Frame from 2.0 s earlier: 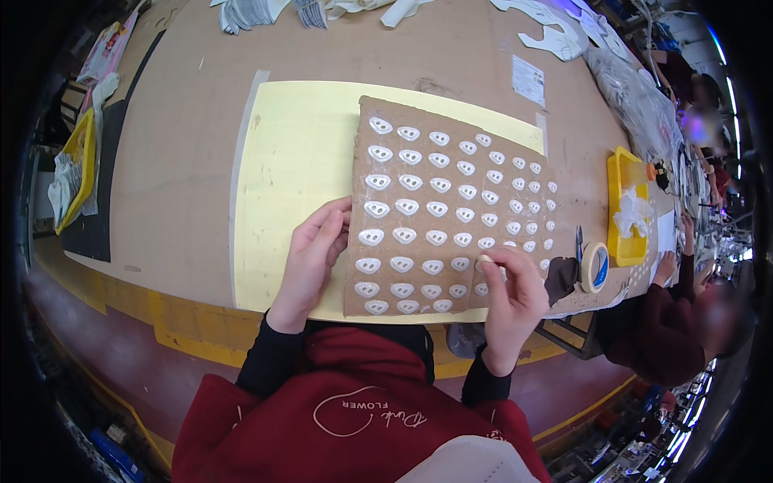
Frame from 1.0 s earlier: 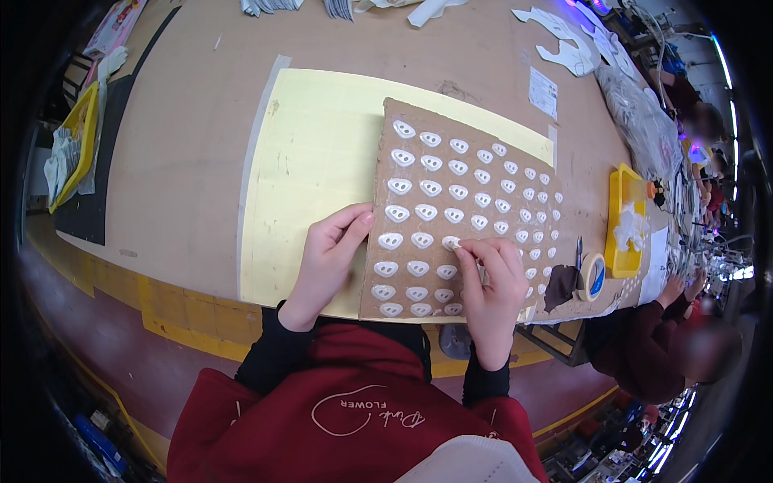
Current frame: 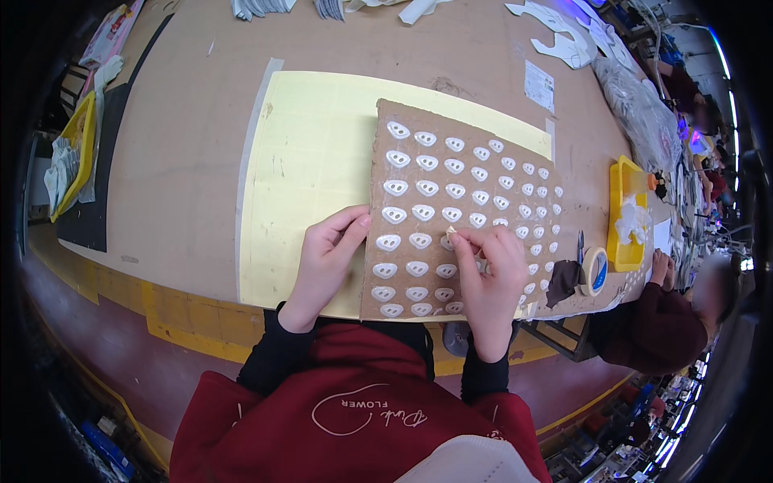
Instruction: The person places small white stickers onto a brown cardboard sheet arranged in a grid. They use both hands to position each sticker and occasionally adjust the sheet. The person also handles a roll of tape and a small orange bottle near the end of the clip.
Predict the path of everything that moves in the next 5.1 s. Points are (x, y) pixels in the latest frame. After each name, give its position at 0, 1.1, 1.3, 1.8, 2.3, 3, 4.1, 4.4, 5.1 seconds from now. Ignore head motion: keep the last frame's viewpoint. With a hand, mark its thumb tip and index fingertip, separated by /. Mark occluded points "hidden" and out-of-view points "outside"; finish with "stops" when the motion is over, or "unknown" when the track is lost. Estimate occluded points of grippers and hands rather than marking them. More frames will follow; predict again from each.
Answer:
small wad of masking tape: (451, 231) (465, 258) (458, 253) (444, 242) (452, 247) (456, 243) (446, 241) (449, 240) (456, 237)
right hand: (455, 241)/(461, 240) (469, 261)/(471, 252) (464, 261)/(467, 252) (453, 250)/(454, 243) (461, 255)/(461, 249) (467, 248)/(468, 241) (457, 244)/(458, 239) (457, 245)/(458, 240) (463, 243)/(466, 236)

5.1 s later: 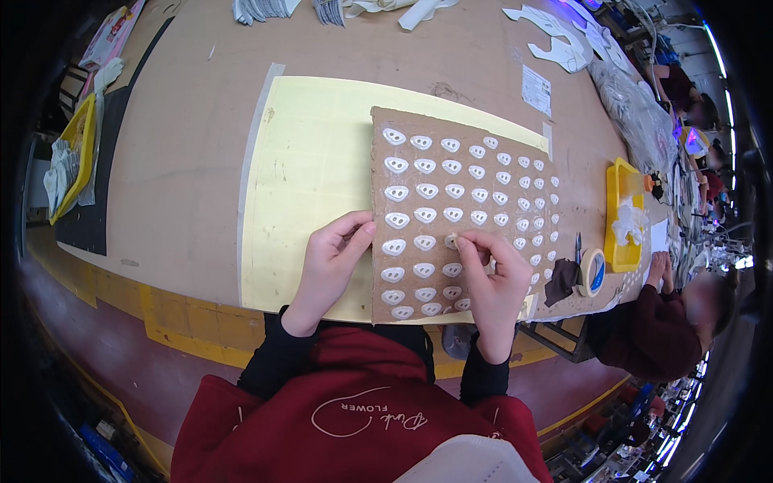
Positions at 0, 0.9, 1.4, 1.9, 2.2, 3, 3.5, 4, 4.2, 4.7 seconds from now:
small wad of masking tape: (454, 238) (454, 229) (492, 254) (432, 297) (432, 300) (478, 244) (518, 241) (550, 253) (531, 225) (432, 194)
right hand: (461, 243)/(464, 237) (465, 233)/(465, 225) (495, 255)/(492, 254) (440, 291)/(434, 289) (441, 297)/(435, 294) (485, 251)/(490, 244) (522, 244)/(528, 235) (533, 257)/(554, 246) (525, 237)/(541, 223) (446, 199)/(445, 191)

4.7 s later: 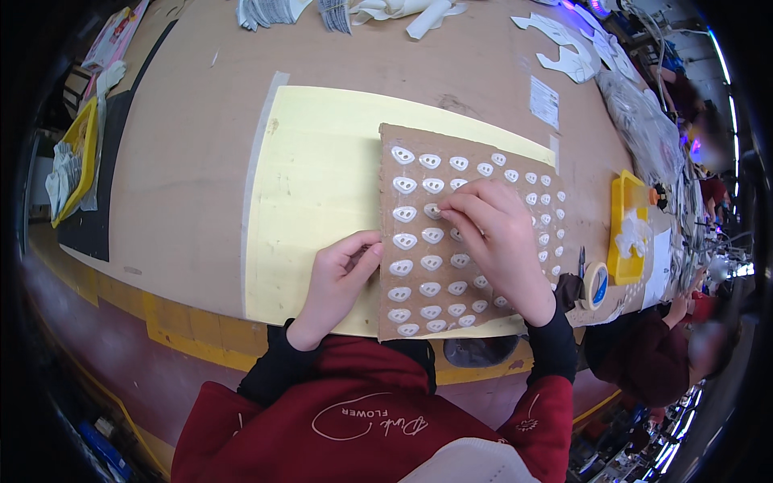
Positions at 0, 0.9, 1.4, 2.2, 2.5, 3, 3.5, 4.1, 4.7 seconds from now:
small wad of masking tape: (437, 210) (428, 209) (438, 204) (421, 203) (429, 217) (435, 219) (448, 217) (471, 197) (430, 211)
right hand: (451, 215)/(451, 207) (438, 211)/(440, 205) (447, 206)/(449, 203) (433, 206)/(435, 202) (441, 220)/(444, 216) (446, 222)/(448, 219) (460, 219)/(463, 219) (477, 206)/(479, 196) (441, 217)/(442, 209)

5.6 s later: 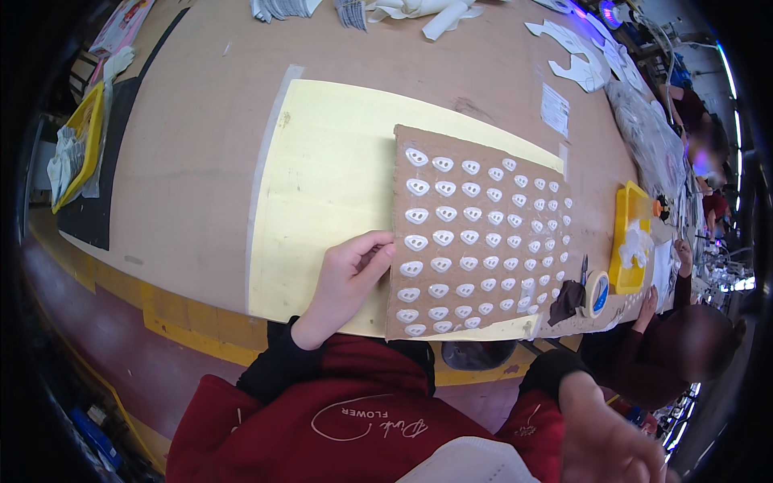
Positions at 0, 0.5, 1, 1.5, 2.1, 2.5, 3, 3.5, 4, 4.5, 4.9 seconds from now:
brown cardboard sheet with white stickers: (488, 238) (488, 237) (491, 239) (491, 239) (498, 251) (497, 265) stops
small wad of masking tape: hidden hidden hidden hidden (634, 340) (514, 234) (453, 222) (442, 213) (443, 221) stops
left hand: (389, 251)/(395, 243) (389, 248)/(394, 242) (387, 250)/(392, 241) (388, 249)/(393, 240) (398, 266)/(387, 270) (403, 215)/(410, 193) (450, 205)/(486, 135) (443, 204)/(487, 136) (447, 209)/(487, 137) (440, 217)/(489, 142) (436, 216)/(488, 145)

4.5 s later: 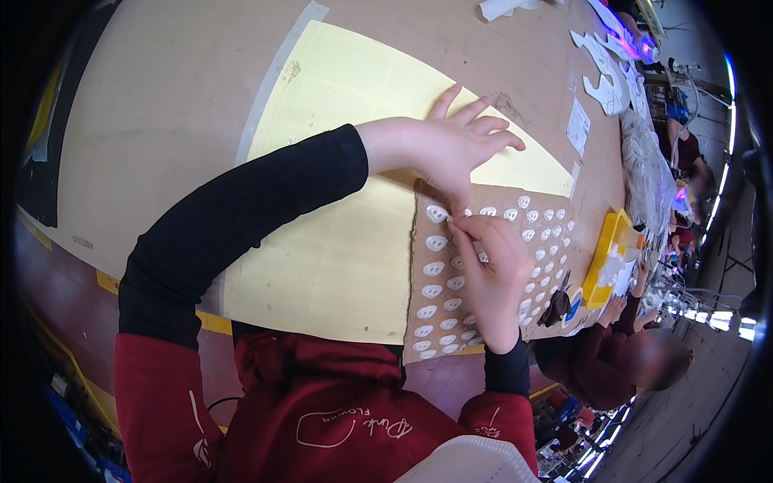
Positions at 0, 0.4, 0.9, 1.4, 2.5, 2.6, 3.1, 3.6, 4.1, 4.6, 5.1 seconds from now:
small wad of masking tape: (449, 219) (453, 222) (460, 224) (464, 226) (579, 271) (582, 279) (575, 319) (577, 312) (578, 323) (582, 327) (597, 324)
left hand: (447, 214)/(515, 146) (443, 213)/(513, 149) (443, 209)/(513, 148) (442, 203)/(512, 149) (419, 127)/(494, 93) (416, 119)/(487, 83) (354, 89)/(408, 72) (355, 83)/(390, 48) (363, 99)/(415, 63) (371, 88)/(410, 54) (517, 152)/(521, 143)
right hand: (459, 231)/(464, 223) (459, 236)/(464, 227) (467, 232)/(471, 227) (473, 231)/(477, 226) (577, 277)/(582, 275) (584, 285)/(587, 283) (575, 322)/(578, 321) (572, 315)/(578, 314) (573, 326)/(581, 325) (580, 329)/(585, 326) (589, 331)/(589, 329)

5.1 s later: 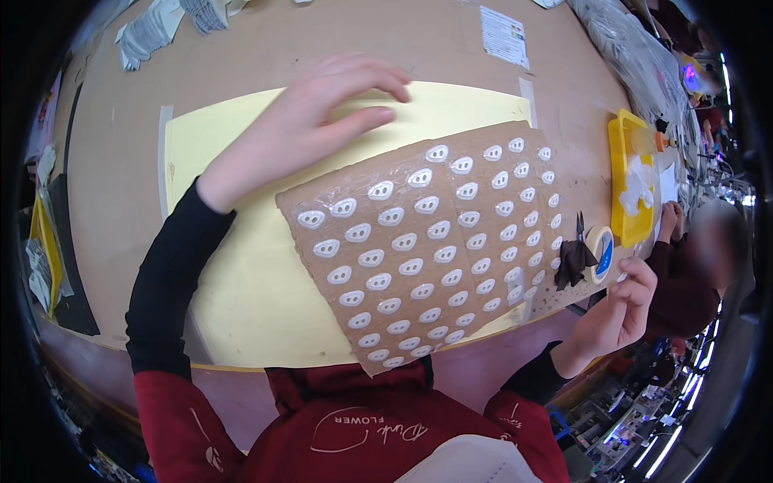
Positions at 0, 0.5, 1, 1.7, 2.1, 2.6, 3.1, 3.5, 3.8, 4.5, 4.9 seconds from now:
small wad of masking tape: (622, 278) hidden hidden (519, 269) (515, 278) (563, 327) hidden hidden hidden hidden hidden
left hand: (385, 113)/(393, 98) (383, 94)/(393, 82) (365, 90)/(380, 75) (345, 68)/(356, 57) (381, 122)/(386, 119) (320, 61)/(338, 68) (221, 197)/(232, 160) (207, 213)/(213, 178) (201, 219)/(205, 183) (249, 237)/(248, 182) (268, 227)/(260, 168)
right hand: (614, 291)/(612, 289) (603, 273)/(610, 274) (597, 306)/(603, 304) (522, 278)/(533, 272) (520, 288)/(528, 283) (561, 330)/(568, 334) (507, 298)/(517, 292) (455, 289)/(457, 291) (444, 297)/(452, 301) (542, 314)/(548, 317) (527, 299)/(560, 279)

